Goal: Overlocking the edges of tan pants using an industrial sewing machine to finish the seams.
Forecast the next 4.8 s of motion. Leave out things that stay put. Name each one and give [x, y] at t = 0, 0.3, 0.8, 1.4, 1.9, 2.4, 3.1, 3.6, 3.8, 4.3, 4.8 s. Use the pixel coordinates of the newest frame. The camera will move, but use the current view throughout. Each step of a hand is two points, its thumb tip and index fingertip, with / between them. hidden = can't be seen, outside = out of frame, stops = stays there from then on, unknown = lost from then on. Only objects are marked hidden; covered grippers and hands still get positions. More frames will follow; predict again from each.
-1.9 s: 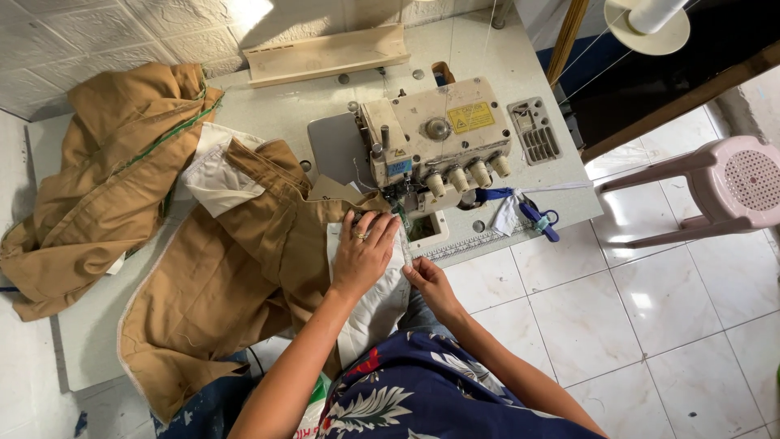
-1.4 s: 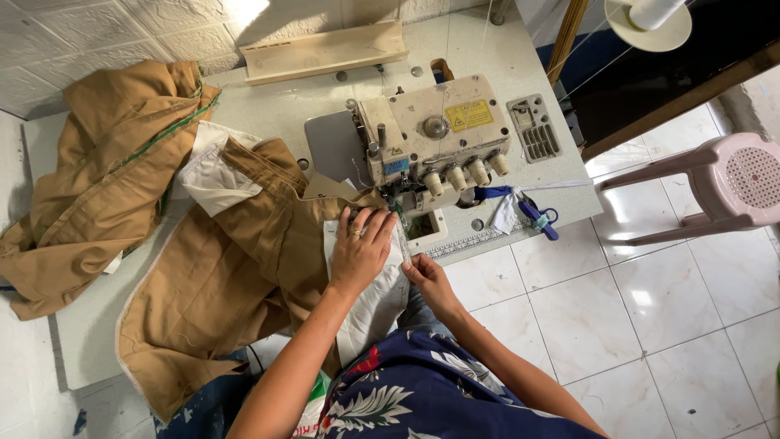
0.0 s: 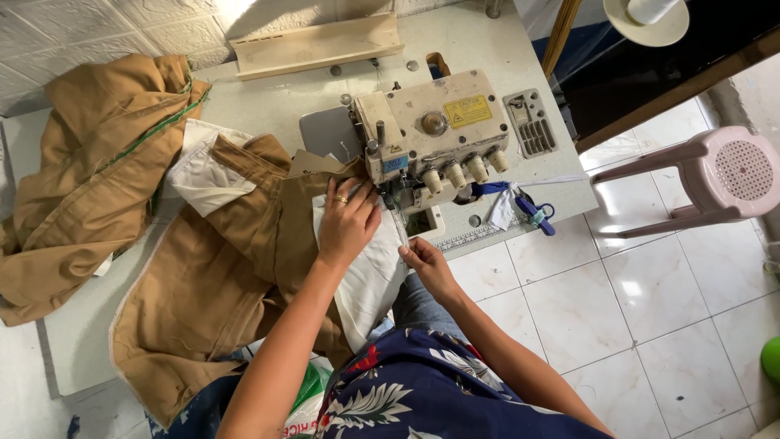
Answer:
tan pants with white pockets: [266, 226] [266, 219] [263, 217] [262, 204] [265, 202] [266, 201] [264, 210] [260, 207] [262, 207] [256, 206] [258, 196]
left hand: [379, 206]/[378, 193] [378, 194]/[374, 185] [371, 181]/[370, 171] [359, 153]/[357, 137] [370, 181]/[372, 161] [369, 182]/[372, 161] [368, 187]/[370, 167] [366, 188]/[369, 167] [367, 186]/[369, 165] [362, 181]/[363, 157] [356, 164]/[356, 137]
right hand: [400, 249]/[400, 258] [394, 258]/[398, 266] [401, 251]/[405, 260] [398, 243]/[397, 248] [401, 275]/[403, 286] [399, 259]/[404, 262] [401, 237]/[402, 241] [399, 248]/[401, 250] [403, 252]/[404, 256] [399, 243]/[402, 249] [401, 228]/[402, 237]

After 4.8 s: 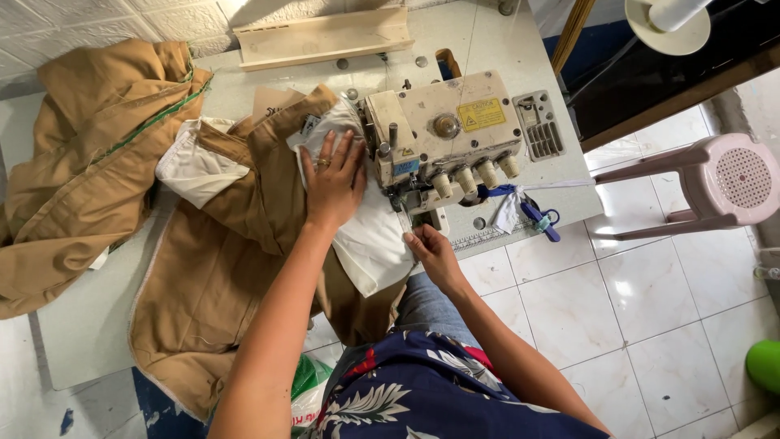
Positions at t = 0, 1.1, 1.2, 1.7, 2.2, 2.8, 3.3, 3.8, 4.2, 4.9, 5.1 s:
tan pants with white pockets: [261, 199] [268, 186] [267, 186] [271, 183] [270, 199] [262, 223] [254, 234] [253, 243] [251, 244] [255, 218] [258, 216]
left hand: [363, 168]/[364, 141] [381, 176]/[377, 150] [379, 171]/[374, 141] [363, 144]/[360, 121] [337, 268]/[330, 272] [244, 304]/[225, 302] [55, 333]/outside [327, 336]/[327, 327] [283, 366]/[301, 360] [327, 330]/[320, 317] [275, 341]/[258, 332]
right hand: [407, 236]/[407, 244] [407, 261]/[412, 269] [408, 255]/[411, 263] [404, 250]/[407, 255] [394, 284]/[394, 284] [400, 307]/[393, 308] [387, 318]/[381, 315] [335, 326]/[338, 331] [351, 319]/[345, 304] [409, 310]/[400, 309] [410, 299]/[409, 298]

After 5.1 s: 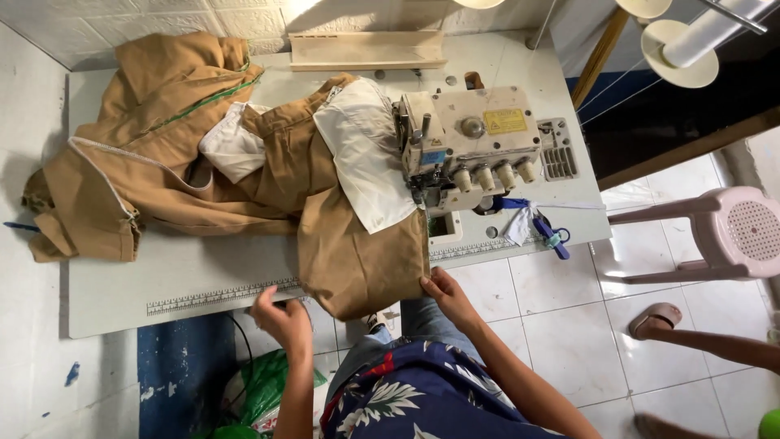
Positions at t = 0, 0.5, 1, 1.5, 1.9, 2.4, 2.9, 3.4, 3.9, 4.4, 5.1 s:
tan pants with white pockets: [296, 180] [304, 185] [303, 178] [299, 180] [297, 181] [299, 184] [299, 179] [297, 172] [301, 169] [304, 161] [302, 150]
left hand: [293, 301]/[279, 289] [392, 239]/[405, 227] [433, 232]/[435, 227] [433, 284]/[440, 287] [386, 278]/[400, 264] [372, 228]/[381, 216] [407, 191]/[409, 172] [404, 183]/[406, 166] [403, 170]/[405, 150] [401, 152]/[401, 131] [390, 117]/[394, 98]
right hand: [424, 279]/[422, 279] [432, 228]/[438, 231] [513, 261]/[514, 263] [435, 245]/[446, 231] [462, 249]/[462, 244] [427, 236]/[430, 246] [428, 260]/[430, 270] [425, 252]/[427, 262] [422, 254]/[426, 262] [423, 238]/[427, 247] [419, 230]/[434, 240]

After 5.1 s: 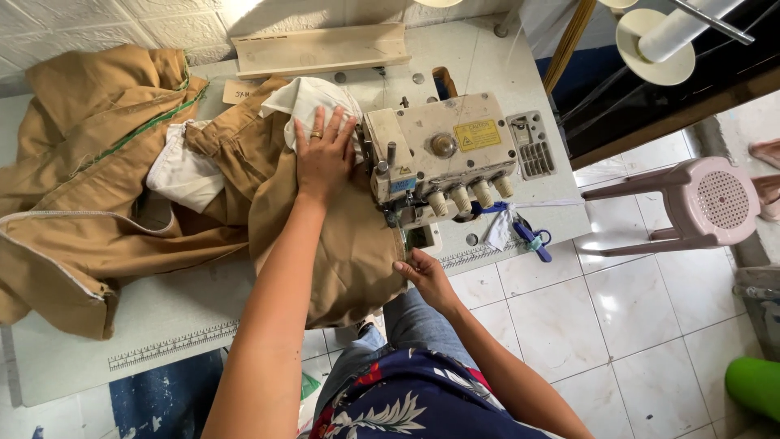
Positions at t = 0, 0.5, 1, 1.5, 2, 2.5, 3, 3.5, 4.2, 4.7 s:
tan pants with white pockets: [256, 189] [256, 184] [255, 185] [251, 180] [255, 176] [254, 176] [256, 176] [257, 188] [260, 208] [258, 211]
left hand: [352, 140]/[355, 118] [360, 182]/[365, 164] [363, 178]/[366, 155] [352, 138]/[357, 116] [363, 174]/[361, 151] [366, 160]/[365, 136] [350, 132]/[352, 111] [359, 229]/[356, 206] [359, 239]/[357, 215] [358, 240]/[356, 215]
right hand: [395, 264]/[412, 273] [401, 285]/[413, 292] [404, 276]/[414, 284] [398, 269]/[409, 276] [404, 278]/[417, 287] [402, 267]/[416, 278] [401, 264]/[414, 274] [397, 240]/[405, 239] [410, 283]/[412, 277] [401, 318]/[398, 301]

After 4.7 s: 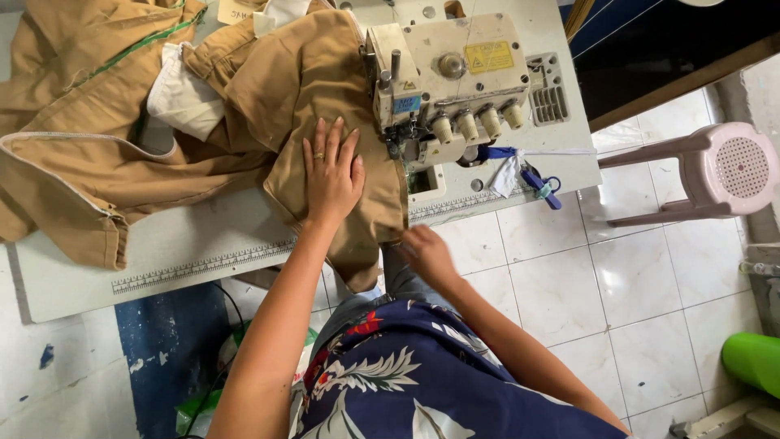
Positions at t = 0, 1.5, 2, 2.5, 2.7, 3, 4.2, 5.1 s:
tan pants with white pockets: [256, 123] [255, 108] [256, 100] [260, 93] stops
left hand: [359, 158]/[357, 131] [375, 138]/[378, 119] [369, 109]/[373, 80] [362, 74]/[365, 44] [354, 58]/[356, 34] [371, 108]/[369, 76] [373, 121]/[368, 86] [362, 128]/[369, 103]
right hand: [400, 250]/[398, 232] [406, 248]/[412, 251] [401, 223]/[407, 229] [402, 195]/[406, 200] [400, 189]/[408, 196] [403, 214]/[412, 224] [396, 216]/[404, 226] [395, 181]/[395, 191]

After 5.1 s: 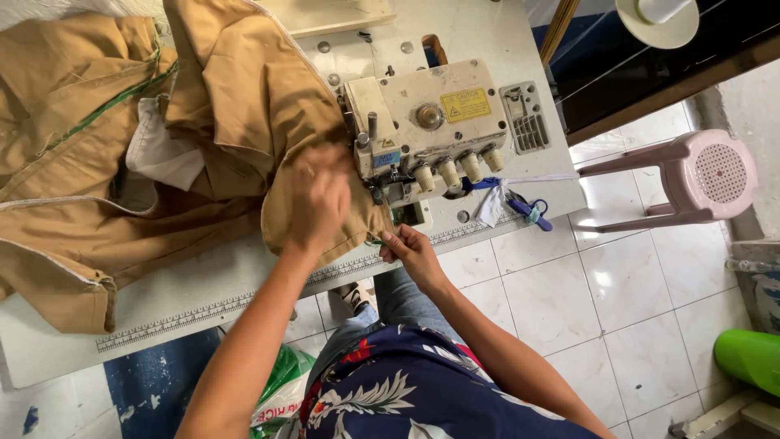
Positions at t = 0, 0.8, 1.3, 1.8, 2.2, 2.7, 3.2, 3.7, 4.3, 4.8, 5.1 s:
tan pants with white pockets: [240, 159] [243, 156] [241, 151] [235, 148] [225, 146] [212, 167] [199, 182] [166, 208] [157, 238] [163, 231] [152, 222]
blue thread snips: [530, 212] [530, 212] [530, 212] [522, 204] [432, 275] [349, 253] [276, 289] [238, 339] [174, 391] [156, 396] [343, 325]
left hand: [347, 184]/[352, 162] [364, 219]/[373, 214] [362, 193]/[361, 195] [330, 141]/[336, 140] [285, 174]/[279, 173] [284, 234]/[280, 233] [184, 297]/[191, 289] [135, 339]/[157, 329] [136, 376]/[167, 373] [144, 383]/[174, 378] [152, 383]/[115, 377]
right hand: [383, 234]/[383, 243] [384, 216]/[387, 237] [453, 208]/[454, 209] [513, 212]/[525, 202] [431, 252]/[428, 238] [341, 216]/[324, 225] [263, 252]/[242, 256] [215, 311]/[208, 317] [183, 386]/[176, 364] [169, 388]/[168, 375] [336, 330]/[338, 308]

